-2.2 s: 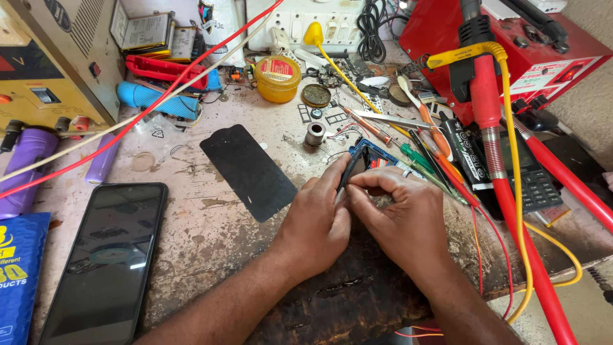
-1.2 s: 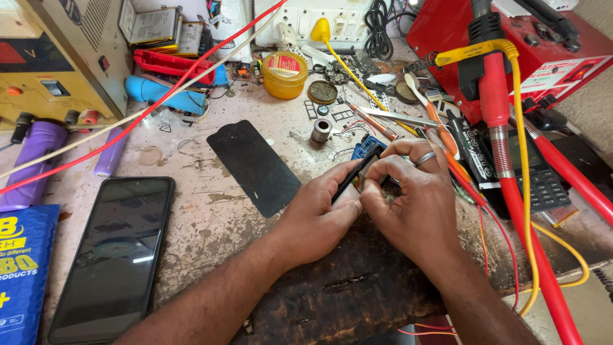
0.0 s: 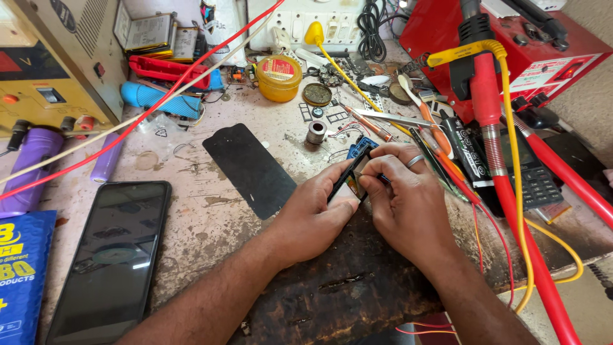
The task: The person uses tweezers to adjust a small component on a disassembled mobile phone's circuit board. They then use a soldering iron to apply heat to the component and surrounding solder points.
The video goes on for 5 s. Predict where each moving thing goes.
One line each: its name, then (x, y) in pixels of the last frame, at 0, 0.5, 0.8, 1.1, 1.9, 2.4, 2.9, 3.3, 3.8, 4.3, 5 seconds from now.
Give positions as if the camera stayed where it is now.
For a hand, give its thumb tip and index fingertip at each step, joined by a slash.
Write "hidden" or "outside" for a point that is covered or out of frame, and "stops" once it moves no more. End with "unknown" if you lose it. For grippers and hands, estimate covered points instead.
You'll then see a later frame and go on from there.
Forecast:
black opened phone body with circuit board: (349, 182) (348, 181) (351, 179) (351, 186) (352, 193) (357, 194) (357, 197) (351, 179) (354, 191) stops
black tweezers: (434, 150) (434, 150) (434, 150) (434, 150) (434, 150) (434, 150) (434, 150) (445, 149) (442, 138) (447, 145) (436, 170)
left hand: (356, 202)/(362, 165) (354, 196)/(361, 160) (354, 200)/(357, 158) (356, 204)/(367, 166) (353, 210)/(369, 173) (355, 213)/(368, 174) (361, 212)/(359, 174) (343, 188)/(345, 159) (346, 199)/(353, 170) (345, 198)/(357, 171) (346, 199)/(362, 174)
right hand: (367, 178)/(371, 171) (363, 185)/(368, 163) (362, 187)/(367, 180) (374, 176)/(380, 171) (377, 175)/(378, 172) (370, 176)/(389, 158) (383, 172)/(382, 164) (450, 149)/(450, 139) (446, 164)/(456, 141) (406, 182)/(411, 154) (392, 186)/(399, 172)

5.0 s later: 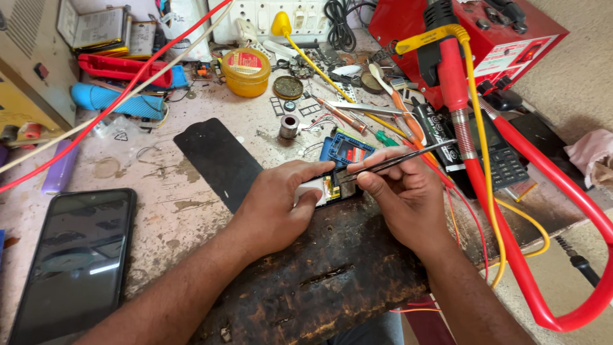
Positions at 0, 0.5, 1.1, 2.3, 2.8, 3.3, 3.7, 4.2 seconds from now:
black tweezers: (399, 159) (389, 156) (383, 163) (383, 162) (381, 162) (381, 166) (374, 175) (340, 189)
left hand: (318, 194)/(332, 167) (318, 194)/(331, 166) (317, 193)/(330, 163) (316, 193)/(329, 163) (315, 195)/(329, 163) (318, 197)/(327, 184) (319, 196)/(327, 186) (318, 199)/(319, 170)
right hand: (362, 177)/(368, 163) (358, 175)/(363, 165) (351, 184)/(353, 178) (355, 176)/(358, 170) (353, 177)/(354, 173) (351, 181)/(352, 177) (364, 183)/(357, 181) (333, 193)/(336, 183)

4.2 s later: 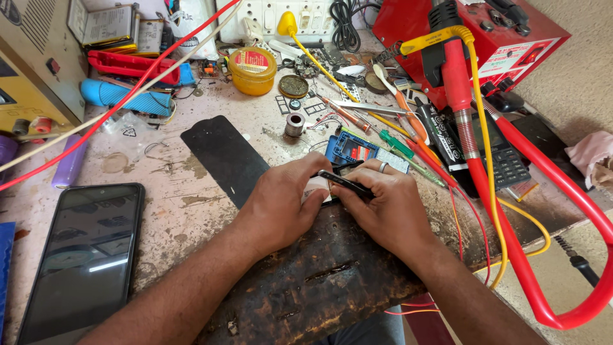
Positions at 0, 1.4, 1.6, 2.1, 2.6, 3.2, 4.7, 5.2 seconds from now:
black opened phone body with circuit board: (329, 185) (328, 183) (330, 183) (328, 182) (336, 187) (339, 176) (338, 180) (335, 185)
black tweezers: (347, 184) (365, 176) (368, 174) (356, 187) (363, 184) (378, 169) (407, 134) (415, 144)
left hand: (323, 195)/(325, 167) (322, 192)/(322, 165) (324, 191)/(327, 171) (324, 191)/(320, 160) (324, 197)/(340, 189) (323, 197)/(348, 187) (324, 190)/(322, 157) (329, 214)/(319, 166)
right hand: (338, 190)/(341, 180) (351, 185)/(351, 180) (353, 185)/(354, 171) (351, 195)/(348, 185) (370, 189)/(356, 177) (362, 174)/(364, 162) (405, 150)/(412, 133) (410, 146)/(413, 135)

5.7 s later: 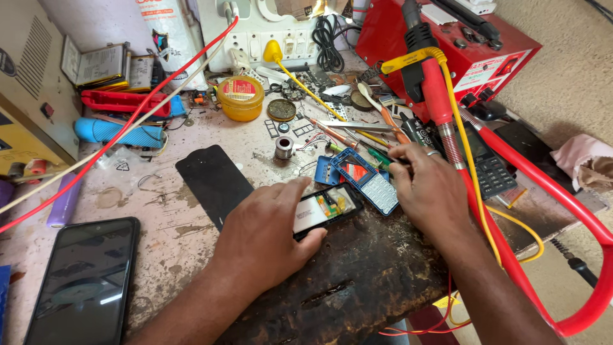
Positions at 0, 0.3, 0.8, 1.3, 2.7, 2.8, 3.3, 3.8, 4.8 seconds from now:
black opened phone body with circuit board: (321, 208) (322, 203) (313, 200) (314, 196) (321, 194) (320, 195) (307, 205) (309, 213) (309, 215)
left hand: (321, 236)/(306, 177) (317, 230)/(303, 180) (332, 226)/(294, 148) (324, 224)/(310, 157) (322, 222)/(309, 186) (318, 223)/(308, 188) (304, 236)/(290, 198) (300, 243)/(293, 200) (315, 250)/(296, 175)
right hand: (394, 169)/(395, 157) (390, 169)/(396, 153) (311, 237)/(324, 192) (317, 218)/(325, 187) (331, 186)/(350, 150) (327, 190)/(346, 152) (327, 209)/(330, 189) (364, 198)/(362, 172) (401, 152)/(404, 143)

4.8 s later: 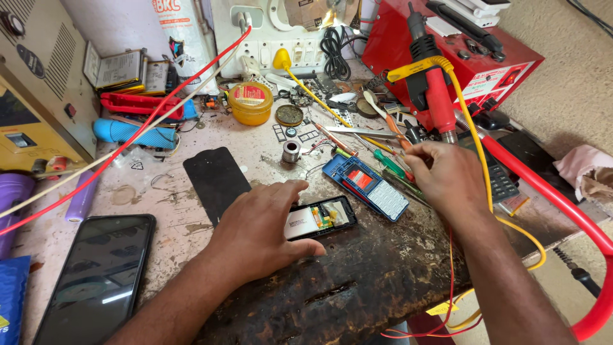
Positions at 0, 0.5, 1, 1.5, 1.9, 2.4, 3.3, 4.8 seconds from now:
black tweezers: hidden hidden hidden hidden hidden (398, 147) (412, 108) (386, 134)
small round metal tin lid: (289, 115) (289, 115) (289, 115) (289, 115) (289, 115) (297, 115) (324, 117) (326, 136)
green-handled screwdriver: (389, 163) (398, 140) (380, 129) (394, 131) (385, 128) (380, 149) (388, 155) hidden
left hand: (321, 254)/(304, 180) (314, 196)/(293, 176) (277, 148)/(269, 129) (288, 123)/(279, 97) (297, 127)/(291, 102) (300, 133)/(284, 110) (323, 138)/(328, 95) (321, 123)/(339, 110)
right hand: (407, 159)/(410, 150) (399, 144)/(392, 132) (361, 129)/(365, 119) (373, 135)/(370, 126) (373, 133)/(371, 121) (377, 152)/(381, 146) (397, 128)/(399, 100) (364, 137)/(369, 132)

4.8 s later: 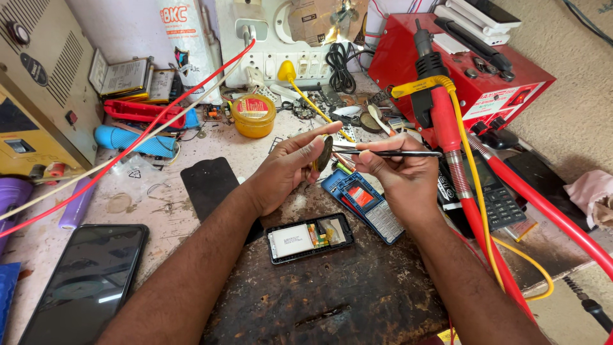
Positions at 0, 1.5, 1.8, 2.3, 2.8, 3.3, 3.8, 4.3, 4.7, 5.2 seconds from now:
black opened phone body with circuit board: (309, 238) (309, 238) (309, 238) (309, 238) (309, 238) (309, 238) (313, 237) (308, 223) (304, 221) (299, 221)
black tweezers: (388, 153) (383, 154) (390, 151) (399, 146) (400, 148) (402, 148) (400, 149) (395, 150) (390, 270) (355, 273)
small round metal tin lid: (325, 153) (327, 158) (319, 146) (264, 133) (265, 179) stops
left hand: (321, 140)/(341, 126) (327, 144)/(345, 131) (320, 132)/(331, 124) (296, 133)/(272, 114) (277, 196)/(261, 155) (344, 274)/(306, 182) (319, 269)/(300, 197) (311, 250)/(295, 179) (311, 249)/(295, 193) (307, 251)/(291, 196)
right hand: (364, 155)/(370, 150) (362, 155)/(366, 153) (378, 148)/(378, 146) (387, 144)/(388, 143) (384, 145)/(388, 145) (386, 145)/(388, 145) (381, 147)/(387, 145) (383, 147)/(386, 143) (347, 246)/(359, 245) (326, 258)/(336, 260)

